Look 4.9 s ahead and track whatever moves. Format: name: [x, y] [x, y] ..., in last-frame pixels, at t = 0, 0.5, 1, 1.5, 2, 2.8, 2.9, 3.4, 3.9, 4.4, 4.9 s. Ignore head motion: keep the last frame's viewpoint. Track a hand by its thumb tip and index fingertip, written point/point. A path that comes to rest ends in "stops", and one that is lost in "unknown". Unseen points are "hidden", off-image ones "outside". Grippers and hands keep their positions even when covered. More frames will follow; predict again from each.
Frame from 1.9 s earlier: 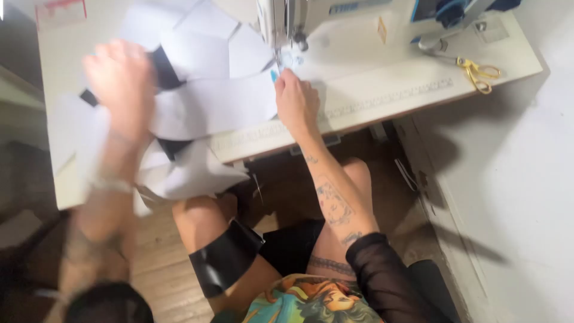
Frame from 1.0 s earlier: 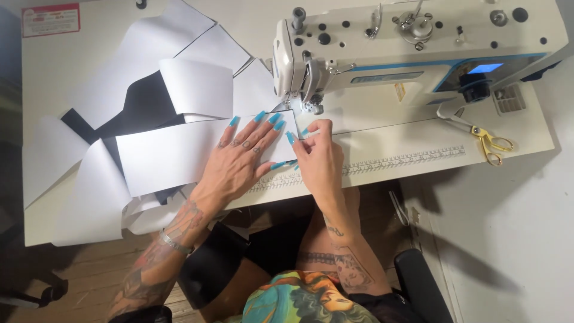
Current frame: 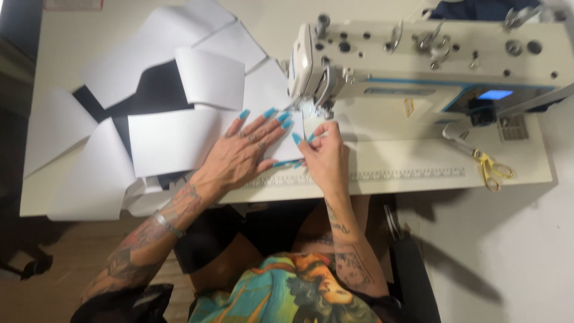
black and white fabric strip: [193, 142] [197, 138] [193, 137] [194, 138] [188, 141] [186, 157] [188, 156] [196, 151] [195, 148] [195, 134] [194, 130]
left hand: [282, 162]/[285, 126] [284, 159]/[286, 123] [283, 159]/[285, 123] [281, 159]/[285, 123] [279, 156]/[284, 126] [279, 168]/[283, 137] [279, 165]/[284, 135] [281, 159]/[287, 131] [283, 157]/[287, 124] [279, 146]/[284, 116] [280, 143]/[285, 112]
right hand: [302, 143]/[314, 135] [303, 141]/[315, 132] [302, 140]/[316, 132] [301, 145]/[320, 136] [296, 186]/[296, 160] [298, 198]/[296, 174] [298, 198]/[297, 175] [291, 195]/[299, 167] [288, 194]/[298, 164] [286, 185]/[298, 156] [285, 181]/[298, 153]

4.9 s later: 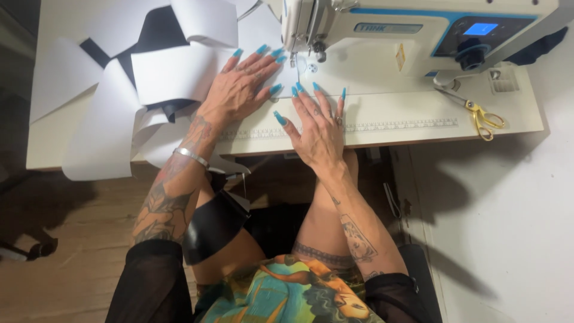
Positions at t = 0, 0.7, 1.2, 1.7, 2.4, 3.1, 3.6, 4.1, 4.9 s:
black and white fabric strip: [193, 74] [191, 58] [193, 53] [194, 45] [192, 43] [194, 39] [192, 38] [190, 36] [195, 36]
bunch of black and white fabric strips: [159, 30] [157, 21] [156, 20] [158, 8] stops
left hand: [276, 88]/[280, 60] [272, 76]/[277, 49] [271, 70]/[275, 45] [270, 62]/[275, 38] [270, 57]/[275, 33] [270, 55]/[276, 30] [269, 53]/[275, 29] [268, 55]/[277, 30] [273, 51]/[279, 23]
right hand: [282, 121]/[293, 99] [283, 135]/[297, 106] [285, 135]/[297, 108] [392, 99]/[399, 80] [414, 94]/[430, 80] [411, 94]/[438, 76] [412, 98]/[426, 85] [411, 95]/[435, 80] [400, 100]/[427, 73]

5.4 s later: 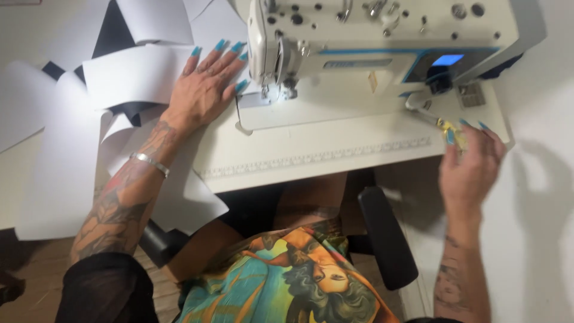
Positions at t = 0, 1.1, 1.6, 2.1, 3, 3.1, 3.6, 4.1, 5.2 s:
gold-handled scissors: [447, 128] [446, 133] [447, 132] [440, 134] [432, 141] [431, 139] [431, 145] [403, 173] [172, 154]
black and white fabric strip: [157, 76] [119, 192] [123, 209] [124, 224] [148, 200] [149, 203] [150, 200] [151, 199] [135, 188]
bunch of black and white fabric strips: [117, 31] [50, 109] [22, 146] [26, 146] [8, 175] [8, 182] [33, 184] outside outside
left hand: [243, 83]/[246, 55] [181, 124]/[158, 100] [172, 151]/[137, 131] [150, 153]/[126, 129] [152, 161]/[124, 136] [138, 165]/[123, 141] [148, 204]/[129, 170] [143, 235]/[148, 191] [138, 223]/[129, 192]
right hand: [454, 141]/[462, 126] [457, 154]/[464, 139] [453, 148]/[461, 139] [449, 156]/[459, 139] [441, 166]/[448, 153] [439, 166]/[447, 144] [438, 172]/[447, 156] [398, 194]/[411, 190] [147, 152]/[163, 177]

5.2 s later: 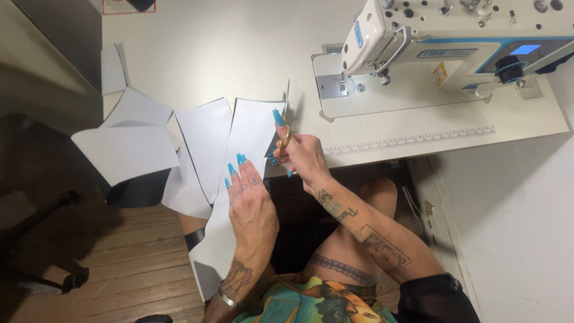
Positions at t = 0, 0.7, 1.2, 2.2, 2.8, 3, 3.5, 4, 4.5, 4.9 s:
gold-handled scissors: [284, 127] [309, 153] [316, 188] [360, 164] [313, 228] [302, 206] [278, 179] [273, 173] [272, 166] [293, 160]
black and white fabric strip: [240, 161] [242, 155] [247, 177] [282, 197] [303, 197] stops
bunch of black and white fabric strips: [143, 153] [143, 153] [139, 161] [146, 192] [214, 197] [220, 188] [222, 194] [219, 197] [222, 193] [225, 195]
left hand: [254, 187]/[247, 160] [269, 180]/[251, 156] [221, 139]/[194, 111] [228, 160]/[212, 126] [258, 147]/[261, 147] [263, 137]/[267, 143] [263, 160]/[252, 137] [251, 159]/[242, 132] [248, 155]/[240, 126] [249, 166]/[246, 138]
right hand: [276, 122]/[276, 148] [309, 167]/[306, 183] [288, 212]/[304, 194] [343, 195]/[352, 183] [320, 237]/[313, 228] [303, 207]/[299, 221] [279, 190]/[280, 201] [274, 179]/[276, 191] [272, 173]/[279, 185] [296, 163]/[290, 178]

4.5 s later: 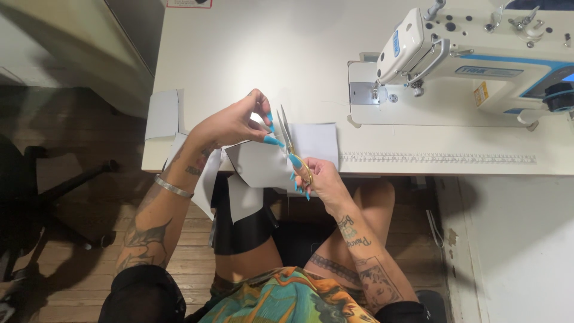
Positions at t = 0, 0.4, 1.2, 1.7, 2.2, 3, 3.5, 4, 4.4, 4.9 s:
gold-handled scissors: [291, 149] [309, 148] [332, 150] [411, 173] outside outside stops
black and white fabric strip: [314, 149] [314, 149] [314, 149] [391, 223] [227, 246] [182, 271] [207, 255] [304, 197] [365, 180] [417, 186]
bunch of black and white fabric strips: [242, 175] [245, 175] [282, 220] stops
left hand: [271, 141]/[268, 114] [270, 150]/[271, 124] [298, 217]/[290, 208] [346, 224]/[337, 224] [194, 225]/[202, 223] [148, 229]/[151, 226] [141, 206]/[143, 203] [246, 197]/[249, 199] [369, 152]/[325, 175] [408, 122]/[386, 149]
right hand: [290, 161]/[295, 175] [315, 155]/[307, 170] [345, 154]/[330, 167] [401, 203]/[411, 196] outside [372, 145]/[377, 119] [301, 147]/[316, 103] [329, 70]/[322, 56] [327, 232]/[362, 146] [365, 221]/[391, 156]

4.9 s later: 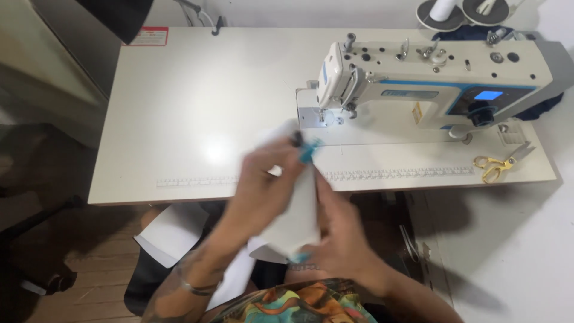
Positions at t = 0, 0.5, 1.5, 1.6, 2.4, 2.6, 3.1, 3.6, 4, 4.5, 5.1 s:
black and white fabric strip: [291, 206] [291, 146] [263, 146] [256, 141] [258, 167] [253, 167] [292, 177] [247, 147] [236, 151] [236, 149] [246, 143]
left hand: [307, 149]/[294, 174] [259, 133]/[228, 138] [245, 189]/[256, 145] [285, 191]/[296, 145] [311, 203]/[322, 163] [307, 199]/[317, 165] [293, 172]/[301, 169] [304, 174]/[315, 148] [290, 181]/[298, 150] [292, 179]/[304, 155] [304, 177]/[320, 151]
right hand: [287, 243]/[310, 179] [462, 137]/[472, 165] [412, 169]/[398, 155] [370, 185]/[367, 164] [329, 196]/[327, 174] [323, 199]/[321, 175] [366, 178]/[361, 176] [346, 148]/[349, 153] [392, 153]/[395, 139] [327, 192]/[315, 169] [346, 192]/[334, 167]

